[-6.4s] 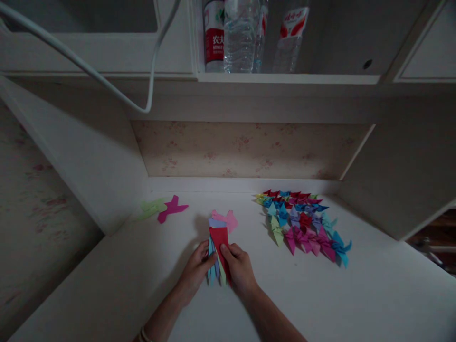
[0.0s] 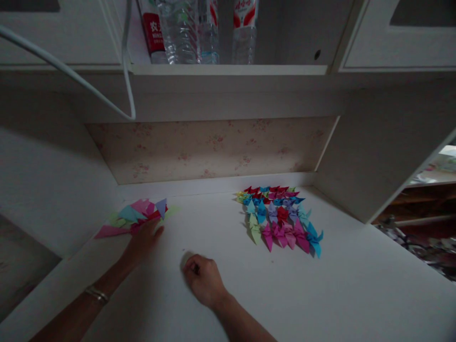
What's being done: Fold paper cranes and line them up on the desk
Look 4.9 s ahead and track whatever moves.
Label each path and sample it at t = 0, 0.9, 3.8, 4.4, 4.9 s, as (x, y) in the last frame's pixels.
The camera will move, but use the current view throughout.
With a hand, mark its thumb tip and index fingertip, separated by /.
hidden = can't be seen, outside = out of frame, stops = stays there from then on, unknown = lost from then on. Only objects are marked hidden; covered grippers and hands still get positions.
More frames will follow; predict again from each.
stack of folded colored papers: (135, 217) (114, 223) stops
bunch of mostly pink paper cranes: (285, 236) (285, 236) hidden (141, 203) (134, 207)
left hand: (163, 228)/(162, 223) (178, 255)/(181, 253) (155, 256)/(160, 253) (153, 255)/(159, 253) (154, 257)/(160, 259)

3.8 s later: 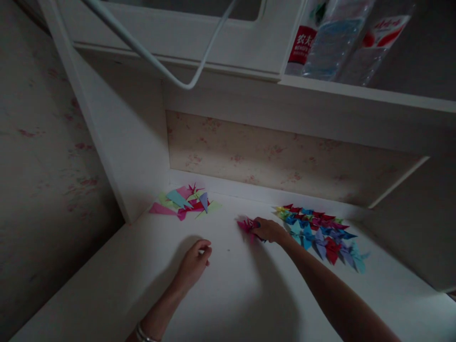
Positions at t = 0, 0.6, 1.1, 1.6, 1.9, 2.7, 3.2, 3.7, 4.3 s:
bunch of blue and purple paper cranes: (312, 238) (312, 238) (312, 238) (307, 233) (295, 227) (239, 209) (196, 197) stops
light blue paper crane: (295, 231) (295, 231) (295, 231) (295, 231) (295, 231) (295, 231) (295, 231) (295, 231) (295, 254)

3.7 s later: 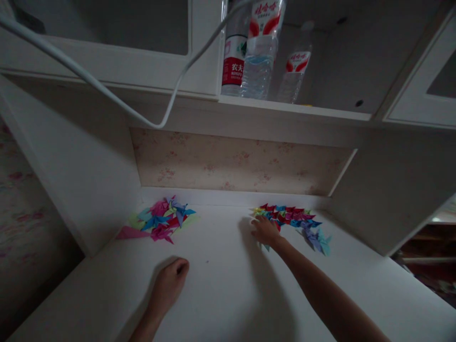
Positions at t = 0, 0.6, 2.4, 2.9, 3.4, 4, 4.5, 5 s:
light blue paper crane: (264, 244) (271, 253) (211, 240) (158, 223) stops
bunch of yellow and green paper cranes: (259, 212) (259, 212) hidden (255, 212) (193, 211) (173, 219) stops
left hand: (187, 265)/(190, 269) (187, 265)/(190, 270) (202, 251)/(206, 255) (161, 244)/(154, 238) (200, 275)/(206, 262) (199, 269)/(204, 263) (200, 267)/(205, 264) (201, 266)/(205, 263)

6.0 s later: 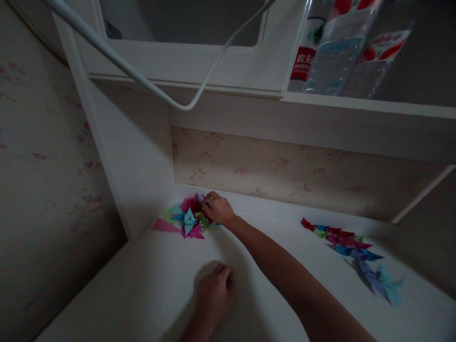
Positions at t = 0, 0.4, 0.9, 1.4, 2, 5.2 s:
bunch of blue and red paper cranes: (205, 202) (196, 205) (197, 207) (197, 207) (197, 207) hidden
bunch of lavender and pale blue paper cranes: (379, 281) (379, 281) (379, 281) (368, 267) (226, 229) (197, 207)
bunch of magenta and dark blue paper cranes: (352, 246) (352, 246) (352, 246) (352, 246) (352, 246) (328, 250)
left hand: (229, 277)/(233, 278) (228, 277)/(232, 278) (232, 275)/(234, 278) (233, 275)/(234, 278) (232, 275)/(234, 280) (340, 261)/(329, 249)
right hand: (204, 204)/(203, 204) (185, 213)/(185, 211) (314, 251)/(317, 241) (364, 268)/(357, 259) (226, 234)/(224, 228) (285, 316)/(281, 327)

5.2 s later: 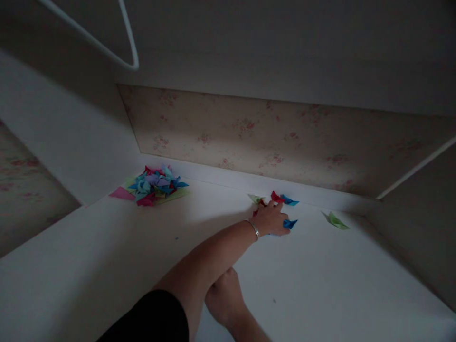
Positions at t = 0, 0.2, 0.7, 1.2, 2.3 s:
bunch of magenta and dark blue paper cranes: (282, 221) (270, 225) (233, 215) (177, 168) (158, 179)
blue paper crane: hidden hidden (206, 240) (206, 240) (186, 233)
left hand: (290, 233)/(286, 221) (275, 232)/(272, 222) (232, 217)/(234, 213) (180, 174)/(181, 168) (181, 233)/(188, 224)
right hand: (203, 276)/(196, 285) (204, 273)/(203, 290) (199, 272)/(208, 291) (200, 271)/(209, 290) (209, 256)/(211, 274)

